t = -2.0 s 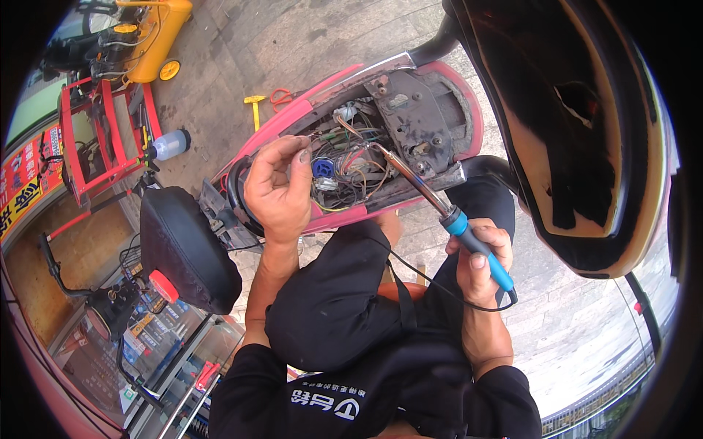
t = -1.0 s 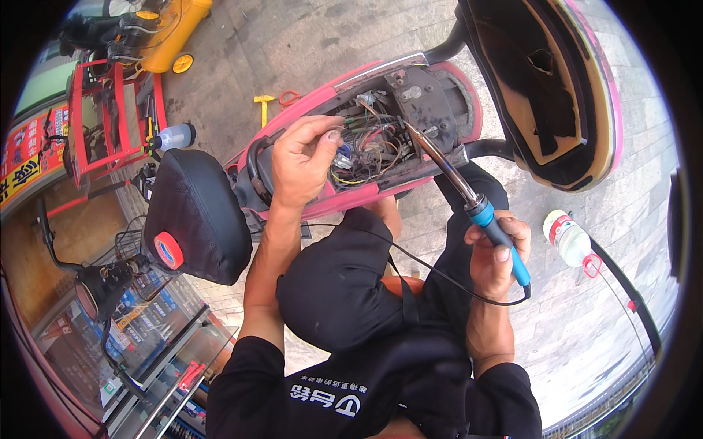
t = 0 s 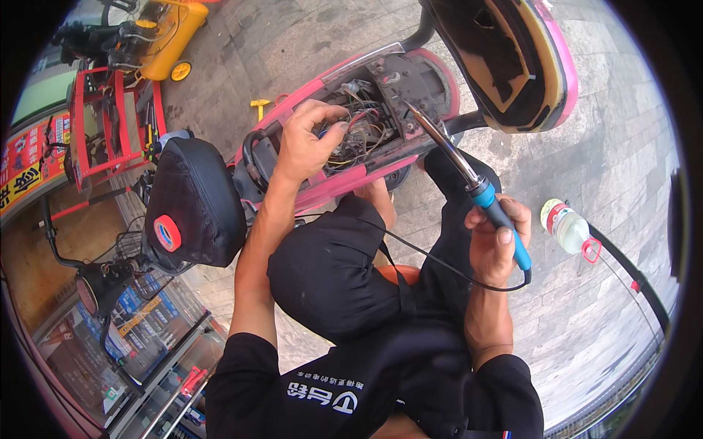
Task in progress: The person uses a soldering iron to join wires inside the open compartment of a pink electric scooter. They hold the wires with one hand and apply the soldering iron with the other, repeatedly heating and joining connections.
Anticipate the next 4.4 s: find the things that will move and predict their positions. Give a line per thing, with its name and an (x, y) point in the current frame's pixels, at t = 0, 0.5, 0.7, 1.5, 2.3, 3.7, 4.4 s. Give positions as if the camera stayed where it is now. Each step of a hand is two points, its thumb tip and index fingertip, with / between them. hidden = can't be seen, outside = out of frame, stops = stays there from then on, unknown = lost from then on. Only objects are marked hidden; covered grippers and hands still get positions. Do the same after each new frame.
blue-handled soldering iron: (478, 188) (480, 186) (481, 185) (482, 183) (488, 185) (499, 202) (500, 197)
left hand: (342, 126)/(345, 113) (350, 130)/(349, 120) (351, 126)/(350, 119) (360, 131)/(360, 128) (345, 122)/(338, 117) (357, 116)/(362, 116) (349, 120)/(349, 118)

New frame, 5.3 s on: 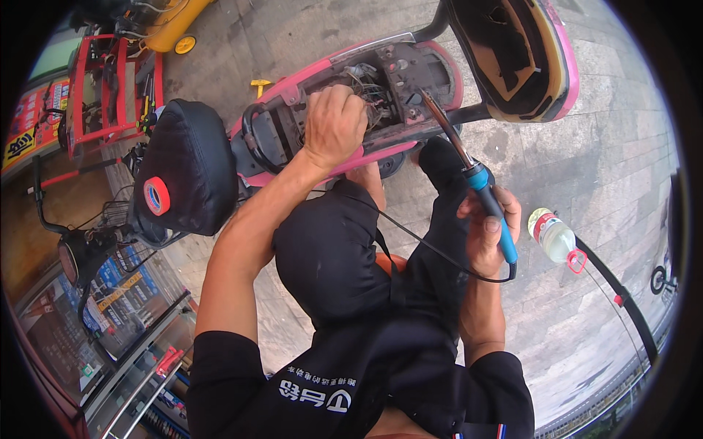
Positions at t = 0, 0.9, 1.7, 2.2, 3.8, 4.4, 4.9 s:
blue-handled soldering iron: (473, 172) (397, 84) (385, 76) (383, 78) (377, 75) (372, 70) (423, 98)
right hand: (491, 223)/(491, 186) (382, 137)/(379, 115) (393, 117)/(381, 104) (390, 116)/(376, 102) (379, 112)/(366, 96) (373, 105)/(359, 91) (401, 152)/(412, 137)

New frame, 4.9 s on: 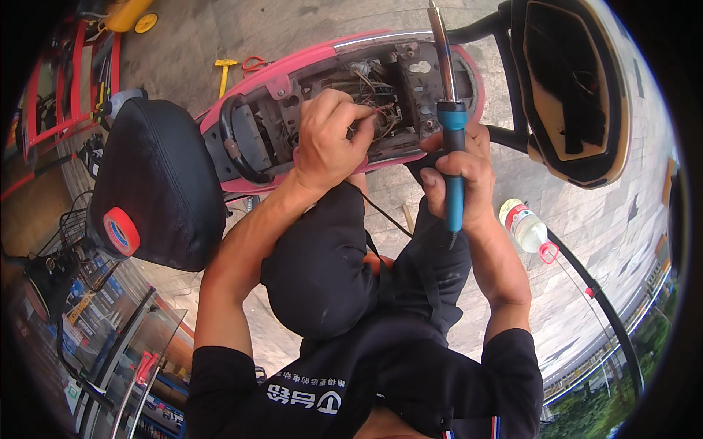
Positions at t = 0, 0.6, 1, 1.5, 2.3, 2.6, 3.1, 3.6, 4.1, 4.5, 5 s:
blue-handled soldering iron: (451, 114) (465, 164) (471, 162) (476, 168) (472, 173) (451, 172) (449, 133) (397, 67) (392, 78) (416, 85) (482, 172)
thin solder wire: hidden hidden (338, 125) (311, 107) (362, 82) (368, 86) (369, 99) (361, 107) (349, 117) (344, 117) (338, 93)
red electrical wire: (381, 109) (377, 103) (377, 103) (377, 103) (377, 103) (377, 103) (377, 103) (364, 109) (368, 106) stops
left hand: (367, 120)/(367, 113) (357, 138)/(355, 108) (331, 130)/(330, 111) (280, 92)/(287, 92) (345, 87)/(343, 80) (351, 89)/(349, 83) (353, 103)/(353, 94) (348, 114)/(348, 106) (332, 122)/(333, 114) (325, 122)/(326, 113) (316, 100)/(316, 88)
right hand: (417, 169)/(437, 159) (449, 218)/(464, 205) (451, 217)/(469, 204) (455, 226)/(473, 210) (482, 242)/(488, 186) (484, 227)/(462, 181) (419, 181)/(442, 170) (371, 120)/(389, 103) (388, 136)/(391, 116) (404, 132)/(415, 120) (477, 242)/(508, 193)

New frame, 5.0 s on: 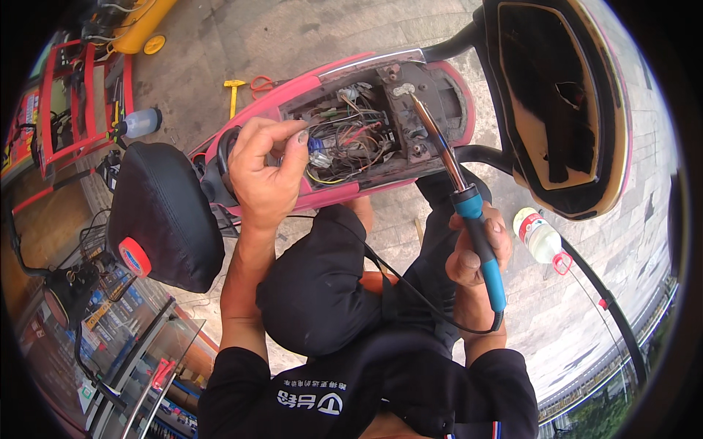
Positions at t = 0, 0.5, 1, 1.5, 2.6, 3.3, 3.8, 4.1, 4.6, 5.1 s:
blue-handled soldering iron: (466, 199) (455, 187) (449, 186) (448, 185) (447, 186) (443, 190) (443, 190) (442, 190) (441, 192) (442, 197)
thin solder wire: (322, 125) (342, 128) (350, 129) (353, 128) (353, 128) (353, 128) (355, 128) (356, 129) (357, 129) (349, 129)
left hand: (301, 134)/(300, 123) (318, 135)/(317, 127) (326, 137)/(322, 131) (330, 136)/(324, 132) (330, 136)/(326, 132) (332, 135)/(328, 132) (334, 133)/(330, 131) (336, 134)/(333, 132) (337, 135)/(332, 133) (328, 135)/(323, 131)
right hand: (461, 270)/(492, 220) (475, 232)/(476, 194) (471, 233)/(470, 189) (469, 231)/(468, 189) (467, 228)/(466, 194) (456, 226)/(461, 201) (456, 227)/(459, 201) (456, 229)/(458, 200) (452, 228)/(453, 207) (451, 238)/(449, 216)

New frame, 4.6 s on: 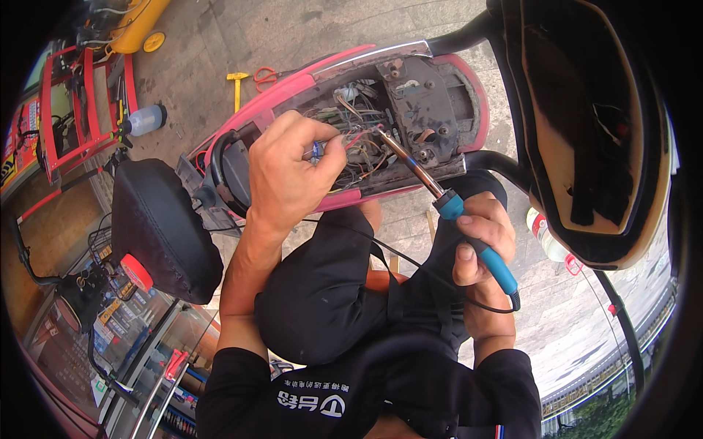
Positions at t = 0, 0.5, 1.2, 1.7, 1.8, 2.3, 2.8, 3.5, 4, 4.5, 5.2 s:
thin solder wire: (356, 133) (346, 133) (354, 131) (356, 131) (357, 131) (360, 129) (347, 130) (340, 129) (360, 129) stops
left hand: (334, 139)/(328, 138) (324, 140)/(318, 136) (332, 137)/(327, 133) (336, 136)/(332, 131) (338, 135)/(334, 131) (344, 136)/(340, 130) (326, 138)/(322, 133) (321, 137)/(317, 131) (342, 134)/(339, 129) stops

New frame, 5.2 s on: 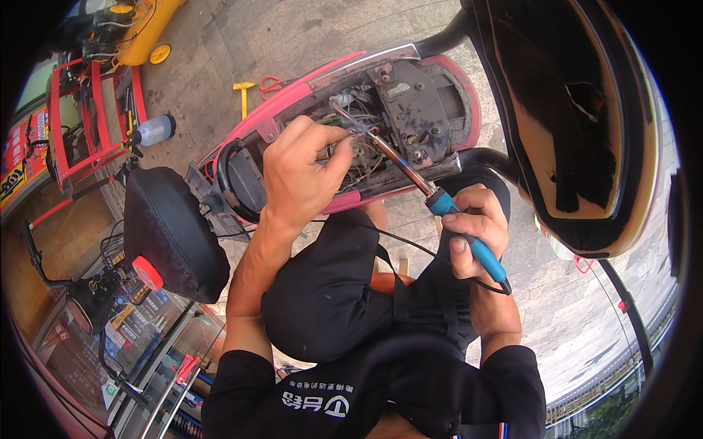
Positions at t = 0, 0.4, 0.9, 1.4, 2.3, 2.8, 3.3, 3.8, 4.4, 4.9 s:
thin solder wire: (359, 133) (342, 133) hidden hidden hidden hidden hidden hidden hidden hidden
left hand: (343, 141)/(341, 135) (326, 143)/(323, 137) (314, 143)/(319, 128) (319, 140)/(320, 129) stops
right hand: (451, 241)/(446, 217) (453, 242)/(448, 221) (460, 247)/(457, 224) (466, 239)/(462, 212) (470, 234)/(467, 202) (461, 233)/(461, 207) (458, 236)/(459, 210) (464, 240)/(464, 213) (459, 236)/(460, 210) (460, 235)/(460, 210)

